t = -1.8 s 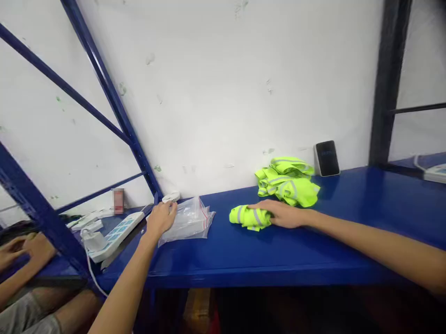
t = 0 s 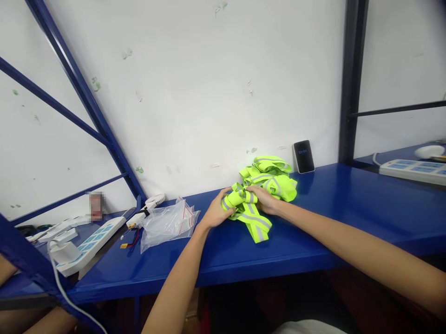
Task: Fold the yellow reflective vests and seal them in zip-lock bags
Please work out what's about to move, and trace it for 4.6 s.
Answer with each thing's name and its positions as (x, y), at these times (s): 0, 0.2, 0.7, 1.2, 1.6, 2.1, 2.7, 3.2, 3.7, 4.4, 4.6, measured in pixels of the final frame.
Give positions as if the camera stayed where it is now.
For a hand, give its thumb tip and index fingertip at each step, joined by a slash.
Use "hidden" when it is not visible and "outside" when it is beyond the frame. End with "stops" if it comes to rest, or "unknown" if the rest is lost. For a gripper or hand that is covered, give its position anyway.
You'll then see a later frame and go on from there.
yellow reflective strap vest: (244, 207) (239, 205) (244, 221) (241, 231) (248, 227) (252, 234) (250, 244) (247, 246) (241, 246) stops
left hand: (237, 211)/(233, 188) (227, 196)/(220, 186) (219, 192)/(225, 195) (212, 189)/(224, 189) (216, 194)/(216, 183) (222, 191)/(224, 192) (211, 190)/(224, 189) (225, 194)/(226, 192) unknown

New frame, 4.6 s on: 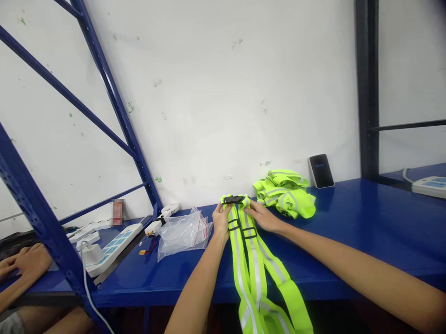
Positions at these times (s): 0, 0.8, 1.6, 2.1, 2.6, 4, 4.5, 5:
left hand: (233, 203)/(229, 201) (243, 210)/(243, 207) (245, 209)/(244, 203) (242, 209)/(239, 204) (234, 205)/(239, 203) (241, 208)/(234, 198) (243, 206)/(241, 203) (243, 206)/(240, 201)
right hand: (244, 209)/(238, 205) (251, 205)/(248, 205) (252, 208)/(244, 196) (244, 209)/(240, 193) (245, 207)/(242, 198) (248, 206)/(245, 197) (251, 206)/(250, 190) (248, 205)/(246, 193)

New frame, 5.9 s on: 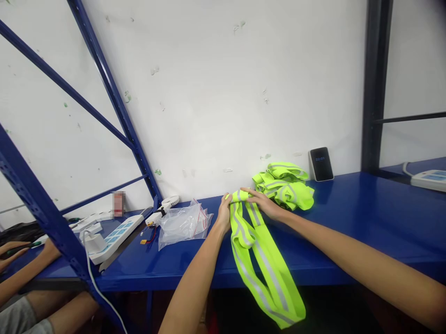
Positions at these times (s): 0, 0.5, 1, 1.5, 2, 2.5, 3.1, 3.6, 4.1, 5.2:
yellow reflective strap vest: (258, 246) (256, 240) (257, 237) (251, 229) (251, 227) (248, 222) (247, 216) (247, 218) (246, 217) (248, 211)
left hand: (234, 195)/(231, 191) (241, 199)/(234, 190) (241, 201)/(235, 190) (239, 196)/(243, 194) (241, 206)/(238, 196) (240, 207)/(234, 192) (232, 198)/(236, 197) (241, 202)/(243, 200) (245, 203)/(241, 196) (239, 197)/(247, 197)
right hand: (247, 198)/(241, 188) (246, 198)/(238, 197) (251, 187)/(245, 188) (250, 199)/(247, 180) (247, 203)/(244, 187) (247, 201)/(245, 203) (248, 194)/(245, 191) (247, 200)/(246, 188) (248, 195)/(242, 197) (249, 206)/(247, 191)

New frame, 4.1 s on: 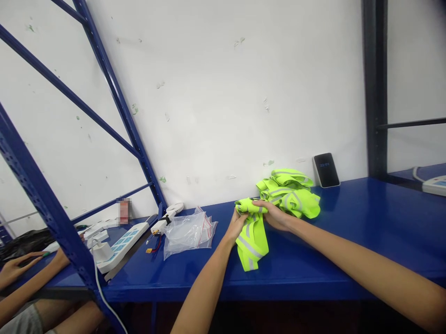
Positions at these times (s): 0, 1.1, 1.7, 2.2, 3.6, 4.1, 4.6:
yellow reflective strap vest: (251, 226) (253, 220) (249, 216) (249, 214) (254, 210) (249, 211) (250, 213)
left hand: (249, 212)/(246, 204) (243, 205)/(252, 206) (244, 212)/(241, 204) (246, 219)/(244, 206) (261, 220)/(251, 207) (251, 210)/(244, 210) (239, 205)/(243, 211)
right hand: (253, 203)/(246, 206) (253, 215)/(251, 200) (253, 203)/(248, 199) (251, 212)/(251, 203) (261, 201)/(257, 199) (252, 204)/(250, 203) (249, 216)/(252, 209)

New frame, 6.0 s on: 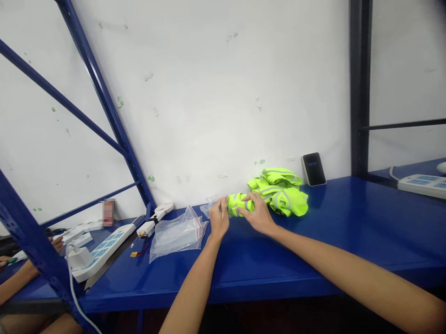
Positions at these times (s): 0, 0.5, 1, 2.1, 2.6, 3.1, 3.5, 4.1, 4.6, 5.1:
yellow reflective strap vest: (240, 204) (246, 207) (241, 209) (233, 224) (221, 243) (226, 244) stops
clear zip-lock bag: (213, 208) (221, 215) (223, 218) (230, 224) (226, 239) (232, 241) stops
left hand: (223, 199)/(229, 196) (247, 221)/(240, 198) (249, 224)/(238, 198) (232, 208)/(234, 201) (232, 197)/(235, 201) (239, 212)/(236, 216) (242, 219)/(239, 222) (237, 213)/(237, 218) (236, 212)/(237, 217) (237, 216)/(239, 220)
right hand: (240, 207)/(244, 202) (247, 204)/(248, 201) (241, 209)/(240, 198) (241, 210)/(241, 221) (238, 220)/(242, 228) (250, 228)/(255, 231) (248, 228)/(251, 230) (244, 222)/(249, 228) (243, 223)/(248, 227) (241, 220)/(243, 226)

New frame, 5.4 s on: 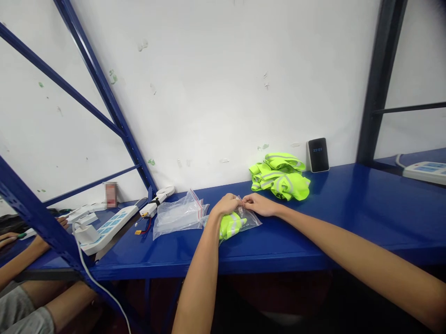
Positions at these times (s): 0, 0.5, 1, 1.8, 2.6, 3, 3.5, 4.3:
yellow reflective strap vest: (228, 225) (234, 221) (242, 236) (243, 238) (244, 234) (244, 233) (246, 228) (248, 221)
clear zip-lock bag: (233, 222) (234, 220) (243, 237) (244, 239) (245, 234) (245, 233) (246, 227) (248, 218)
left hand: (241, 204)/(240, 209) (237, 195)/(236, 196) (241, 208)/(241, 211) (242, 214)/(241, 214) (243, 213)/(243, 213) (243, 211)/(244, 211) (243, 207)/(242, 209) (229, 188)/(235, 197)
right hand: (243, 206)/(244, 210) (247, 198)/(249, 205) (244, 207)/(244, 211) (245, 214)/(246, 216) (245, 211)/(246, 213) (246, 209)/(247, 211) (246, 204)/(249, 208) (244, 188)/(251, 194)

